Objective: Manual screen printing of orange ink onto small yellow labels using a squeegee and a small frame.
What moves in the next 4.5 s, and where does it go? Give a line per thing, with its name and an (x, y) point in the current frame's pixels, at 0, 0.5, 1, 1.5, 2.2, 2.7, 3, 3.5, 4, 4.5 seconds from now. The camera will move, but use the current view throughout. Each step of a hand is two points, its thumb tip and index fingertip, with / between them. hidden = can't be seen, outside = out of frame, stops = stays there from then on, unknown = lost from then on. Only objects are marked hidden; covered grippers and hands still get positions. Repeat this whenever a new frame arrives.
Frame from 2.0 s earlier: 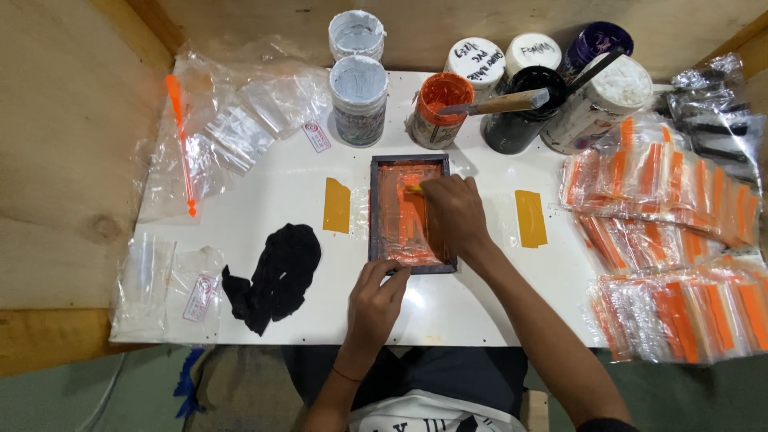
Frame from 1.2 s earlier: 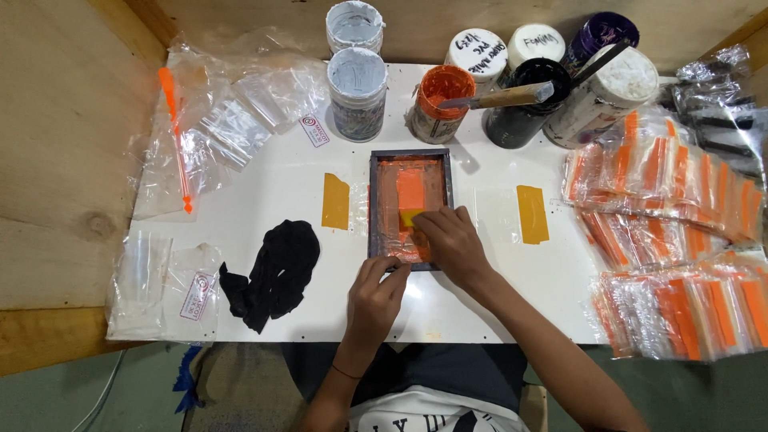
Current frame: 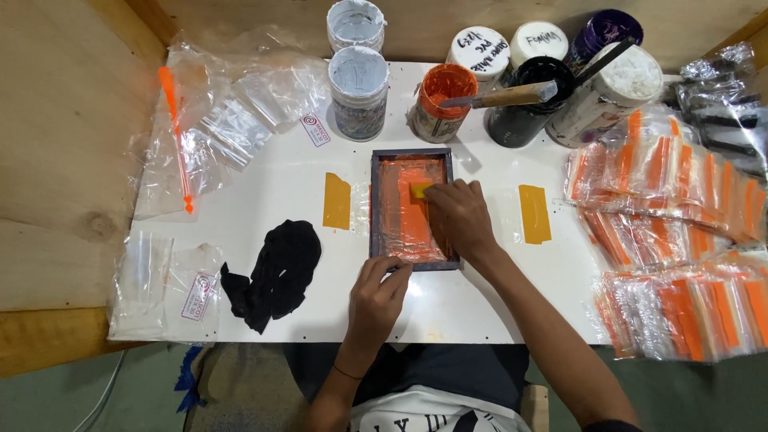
small yellow squeegee: (420, 191) (421, 247) (400, 183) (399, 219) (406, 179) (410, 235) (400, 216) (399, 229) (402, 181) (397, 242)
right hand: (428, 195)/(421, 194) (437, 255)/(425, 253) (413, 179)/(406, 179) (409, 226)/(399, 225) (420, 177)/(413, 178) (424, 239)/(412, 240) (413, 216)/(403, 215) (410, 237)/(399, 235) (411, 182)/(404, 184) (414, 240)/(400, 244)

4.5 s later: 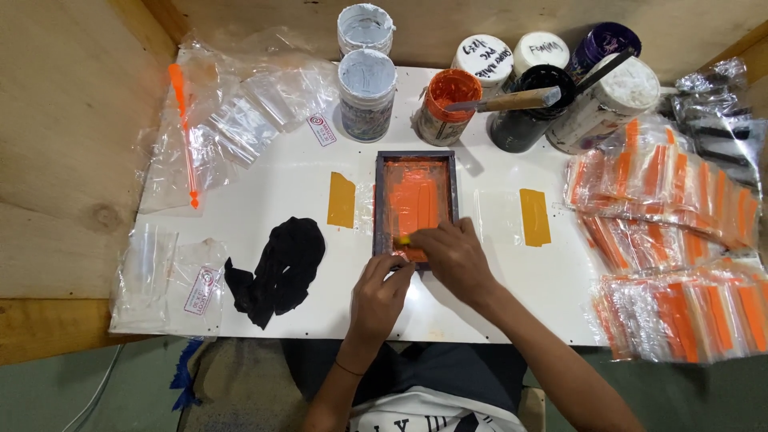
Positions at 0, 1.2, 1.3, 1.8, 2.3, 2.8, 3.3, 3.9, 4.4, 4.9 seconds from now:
small yellow squeegee: (402, 241) (422, 187) (419, 206) (427, 198) (427, 236) (402, 185) (404, 203) (414, 176) (403, 219) (413, 212)
right hand: (418, 240)/(405, 243) (429, 190)/(419, 192) (431, 211)/(419, 211) (440, 200)/(433, 196) (439, 247)/(434, 238) (412, 186)/(410, 187) (418, 207)/(413, 204) (424, 183)/(418, 184) (412, 230)/(410, 227) (435, 211)/(426, 219)

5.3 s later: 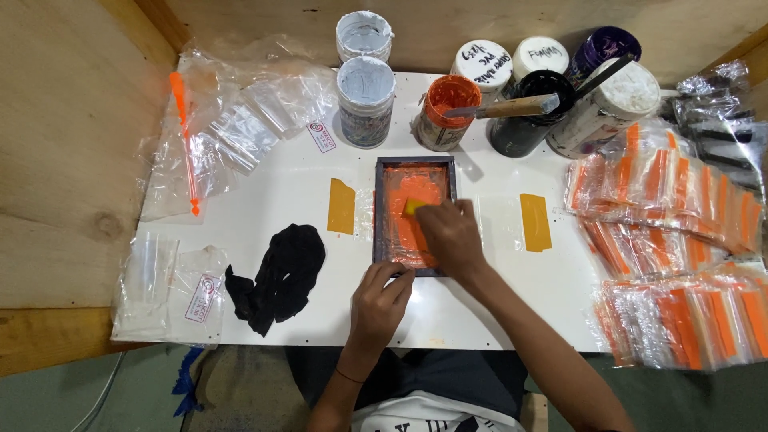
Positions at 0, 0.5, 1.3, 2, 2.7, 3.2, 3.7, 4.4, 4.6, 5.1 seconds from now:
small yellow squeegee: (414, 208) (396, 218) (409, 210) (410, 251) (426, 208) (408, 221) (404, 233) (401, 214) (404, 248) (429, 180)
right hand: (420, 214)/(416, 217) (409, 221)/(405, 218) (422, 208)/(417, 213) (422, 258)/(411, 255) (432, 216)/(427, 212) (420, 220)/(416, 218) (411, 242)/(405, 241) (406, 218)/(404, 223) (413, 256)/(407, 257) (441, 181)/(432, 172)

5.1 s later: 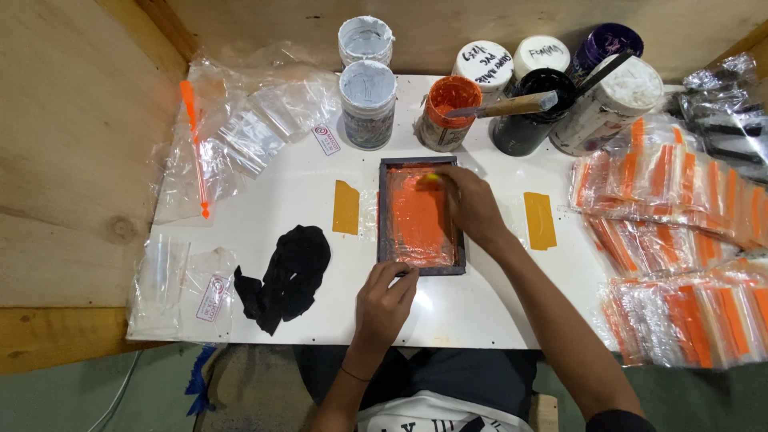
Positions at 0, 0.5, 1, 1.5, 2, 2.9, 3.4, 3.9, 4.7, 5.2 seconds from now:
small yellow squeegee: (432, 179) (434, 166) (431, 172) (432, 186) (433, 227) (416, 190) (397, 167) (396, 191) (408, 252) (416, 179)
left hand: (413, 274)/(418, 274) (416, 275)/(418, 274) (425, 272)/(416, 271) (429, 272)/(419, 270) (427, 276)/(419, 275) (426, 276)/(418, 277) (418, 277)/(417, 275) stops
right hand: (444, 181)/(435, 171) (443, 167)/(437, 158) (436, 178)/(433, 172) (437, 193)/(433, 181) (439, 233)/(436, 228) (420, 192)/(417, 188) (405, 168)/(400, 167) (406, 190)/(401, 191) (427, 247)/(410, 249) (421, 186)/(414, 179)

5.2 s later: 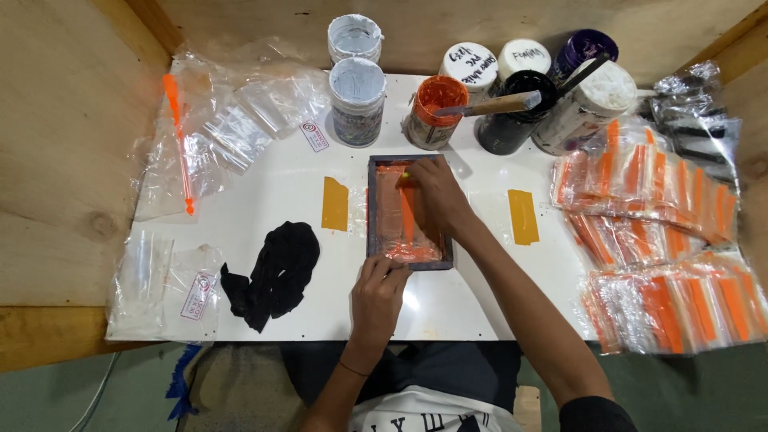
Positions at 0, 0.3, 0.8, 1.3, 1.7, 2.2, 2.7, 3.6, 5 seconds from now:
small yellow squeegee: (404, 176) (400, 169) (404, 189) (405, 226) (406, 244) (410, 212) (402, 184) stops
right hand: (409, 184)/(403, 177) (410, 171)/(400, 166) (411, 190)/(402, 192) (411, 231)/(404, 226) (417, 246)/(406, 242) (425, 219)/(407, 215) (409, 191)/(403, 185) (409, 188)/(405, 182) (414, 181)/(404, 182)

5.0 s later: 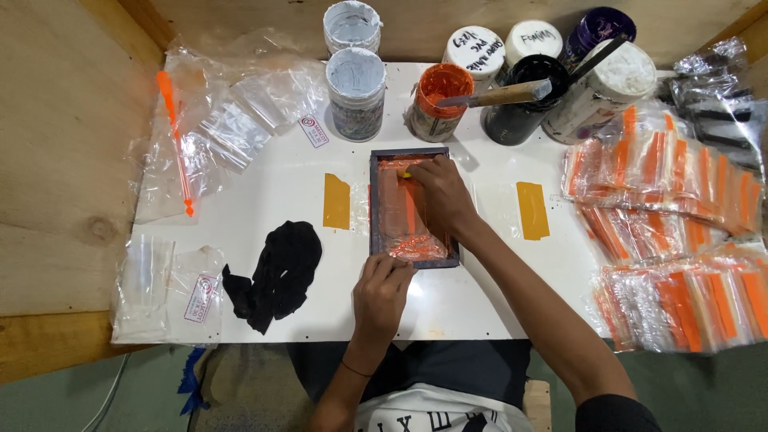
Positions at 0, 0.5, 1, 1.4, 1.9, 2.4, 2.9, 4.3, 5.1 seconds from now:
small yellow squeegee: (406, 175) (406, 201) (408, 232) (408, 247) (410, 167) (408, 158) stops
left hand: (412, 271)/(412, 268) (413, 271)/(412, 271) (413, 273)/(412, 274) (413, 273)/(413, 275) (412, 275)/(412, 275) (411, 274)/(410, 272) (416, 266)/(413, 264) (355, 195)/(358, 185) (355, 195)/(359, 185)
right hand: (417, 176)/(407, 177) (414, 203)/(406, 201) (423, 234)/(408, 231) (425, 249)/(409, 245) (431, 173)/(412, 163) (413, 150)/(411, 140) (440, 184)/(451, 164) stops

